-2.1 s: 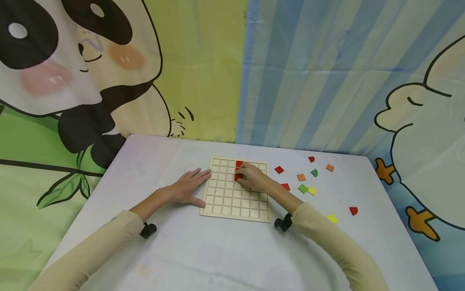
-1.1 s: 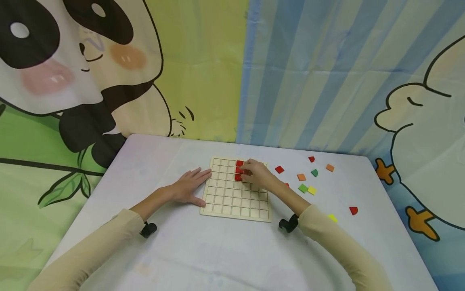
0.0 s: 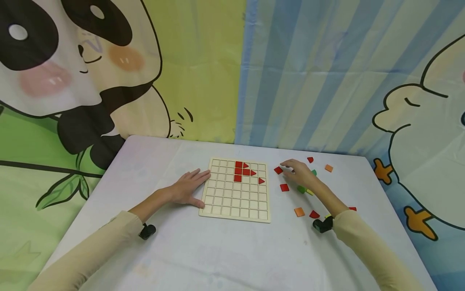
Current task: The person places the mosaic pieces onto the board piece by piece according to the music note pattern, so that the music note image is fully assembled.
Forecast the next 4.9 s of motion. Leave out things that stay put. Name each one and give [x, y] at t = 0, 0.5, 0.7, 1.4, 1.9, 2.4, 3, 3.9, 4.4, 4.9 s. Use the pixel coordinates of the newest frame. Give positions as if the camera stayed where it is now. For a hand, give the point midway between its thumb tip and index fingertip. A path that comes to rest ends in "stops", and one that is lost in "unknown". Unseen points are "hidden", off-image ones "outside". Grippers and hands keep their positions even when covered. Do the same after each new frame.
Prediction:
red square tile: [278, 171] [278, 171] [278, 171] [279, 170] [278, 171] [279, 171] [260, 176] [245, 178] stops
right hand: [280, 169] [277, 169] [277, 169] [276, 170] [275, 173] [277, 173] [256, 180] [242, 181] [242, 182] [261, 183]

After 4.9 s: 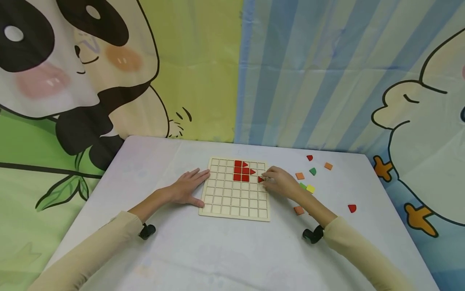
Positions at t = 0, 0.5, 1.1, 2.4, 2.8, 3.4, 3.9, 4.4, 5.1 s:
red square tile: [284, 186] [284, 186] [284, 186] [274, 178] [256, 177] stops
right hand: [260, 181] [283, 186] [281, 189] [269, 181] [251, 178] [249, 181] [249, 182] [252, 181] [299, 184]

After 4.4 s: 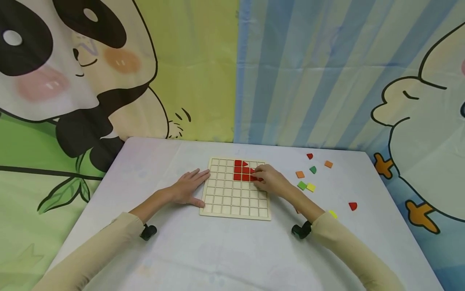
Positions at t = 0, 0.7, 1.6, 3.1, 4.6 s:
orange square tile: [297, 211] [297, 211] [299, 208] [237, 184] [236, 184]
right hand: [252, 180] [299, 182] [300, 208] [233, 186] [256, 185]

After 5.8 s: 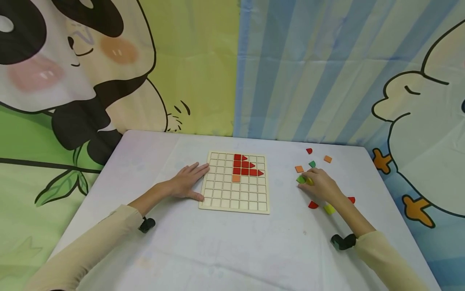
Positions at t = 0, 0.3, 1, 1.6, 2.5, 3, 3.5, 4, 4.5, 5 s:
green square tile: [301, 179] [301, 180] [266, 182] [235, 186] stops
right hand: [299, 182] [299, 183] [263, 185] [233, 189] [242, 184] [282, 175] [293, 173] stops

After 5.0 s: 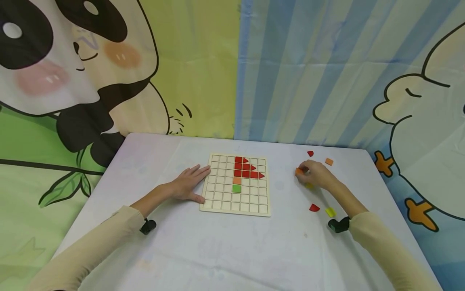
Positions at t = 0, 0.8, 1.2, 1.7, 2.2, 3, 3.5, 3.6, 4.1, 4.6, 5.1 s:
orange square tile: [299, 171] [249, 191] [237, 196] stops
right hand: [297, 174] [246, 195] [234, 199] [231, 202] [230, 203] [274, 181] [301, 179] [304, 181] [311, 201] [311, 210] [311, 209]

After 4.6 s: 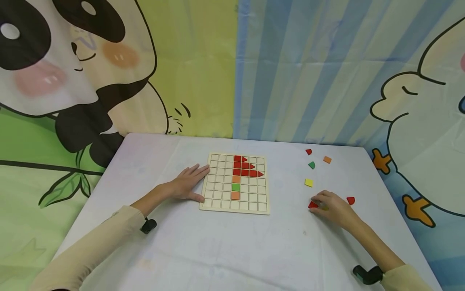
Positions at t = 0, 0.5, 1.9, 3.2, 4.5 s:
red quarter-circle tile: [313, 205] [313, 204] [235, 205] stops
right hand: [310, 208] [310, 207] [231, 208] [248, 209] [324, 198]

